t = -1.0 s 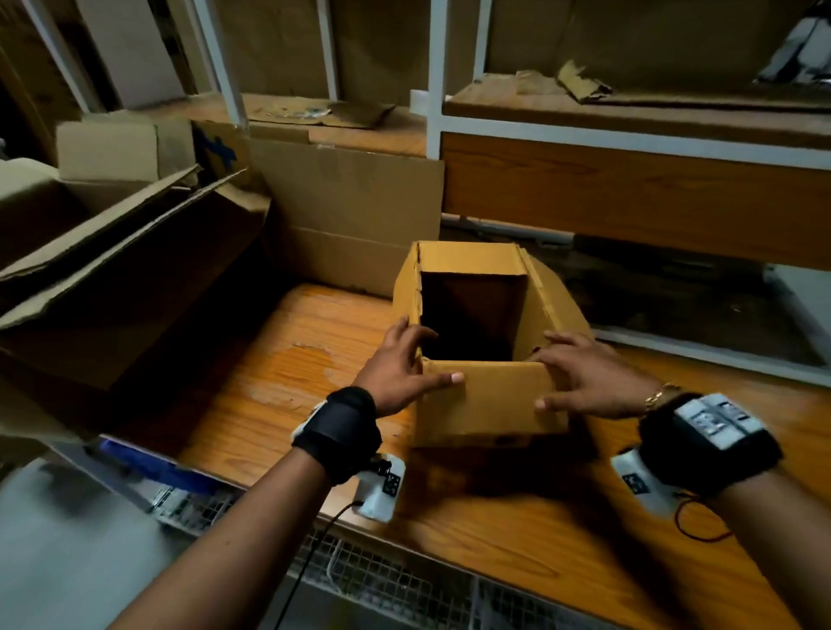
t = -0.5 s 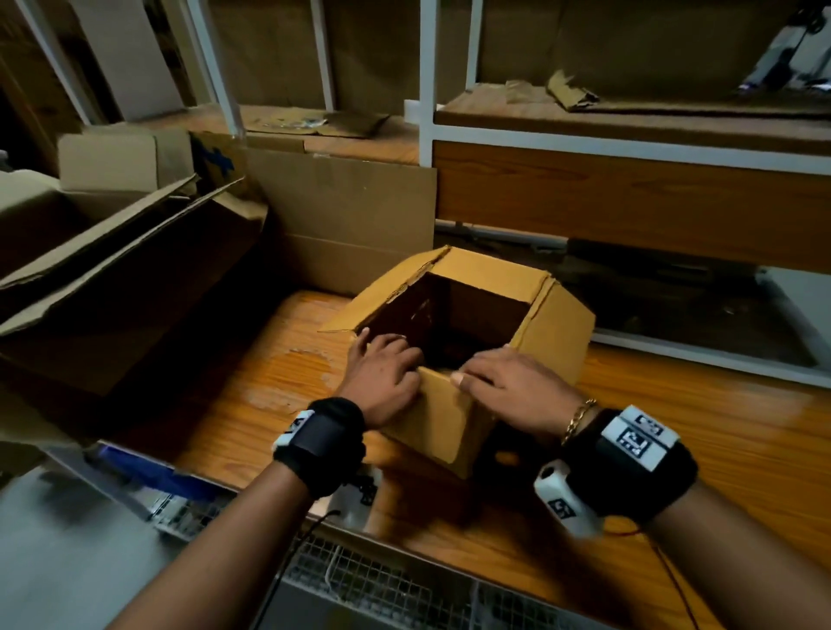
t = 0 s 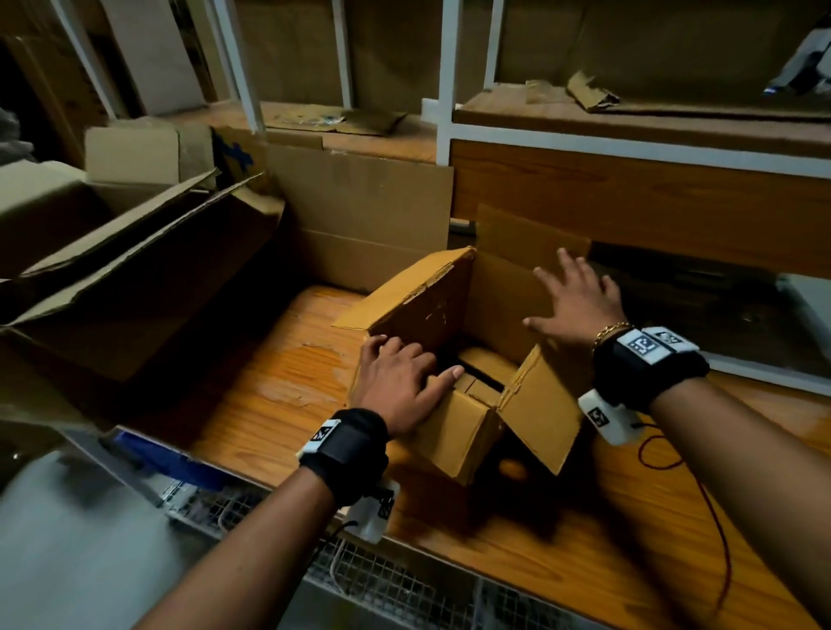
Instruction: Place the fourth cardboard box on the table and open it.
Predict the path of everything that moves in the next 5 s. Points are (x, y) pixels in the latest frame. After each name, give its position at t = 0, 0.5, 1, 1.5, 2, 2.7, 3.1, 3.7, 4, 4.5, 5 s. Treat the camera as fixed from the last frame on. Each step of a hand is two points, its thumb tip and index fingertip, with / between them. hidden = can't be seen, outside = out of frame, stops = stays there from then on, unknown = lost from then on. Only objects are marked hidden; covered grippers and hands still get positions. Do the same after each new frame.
small yellow-brown cardboard box: (467, 351) (466, 359) (468, 366) (457, 376) (385, 380) (361, 391) (380, 374) (188, 158) outside outside outside
left hand: (456, 365)/(430, 383) (468, 371)/(441, 377) (436, 363)/(403, 331) (402, 369)/(372, 341) (344, 393)/(339, 354) (311, 393)/(307, 356) (346, 382)/(330, 340) (142, 260)/(66, 165) outside outside outside
right hand: (522, 324)/(533, 272) (508, 332)/(552, 291) (509, 380)/(539, 335) (493, 391)/(515, 362) (446, 405)/(473, 367) (436, 415)/(472, 387) (437, 384)/(470, 350) (300, 230)/(354, 150) (46, 139)/(108, 27) outside outside

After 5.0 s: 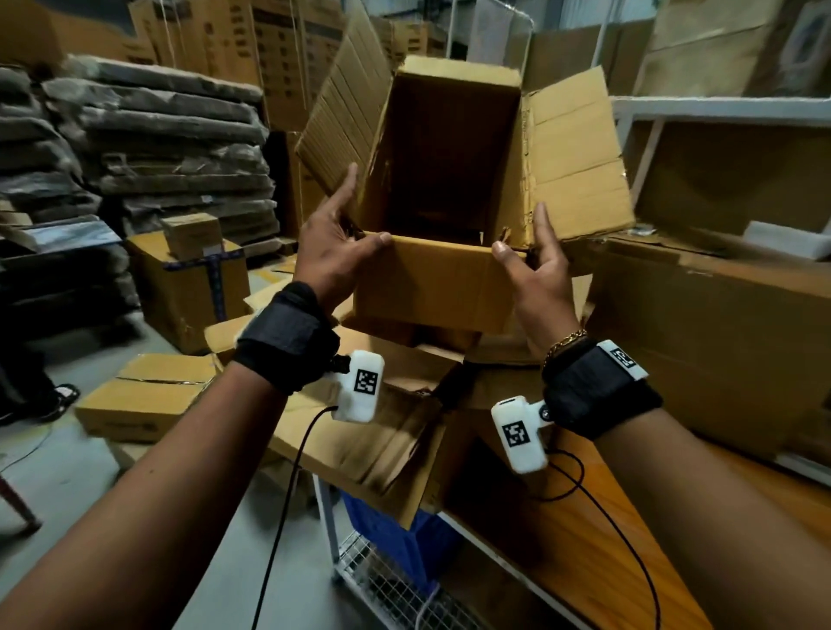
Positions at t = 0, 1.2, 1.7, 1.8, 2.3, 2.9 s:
small yellow-brown cardboard box: (444, 188) (409, 309) (400, 306) stops
left hand: (385, 237)/(348, 168) (376, 314)/(369, 281) (363, 338)/(357, 301) (360, 335)/(354, 299) (372, 346)/(375, 312) (366, 325)/(360, 290)
right hand: (499, 242)/(543, 200) (437, 325)/(466, 324) (449, 345)/(509, 322) (450, 345)/(519, 324) (497, 351)/(554, 358) (454, 333)/(497, 291)

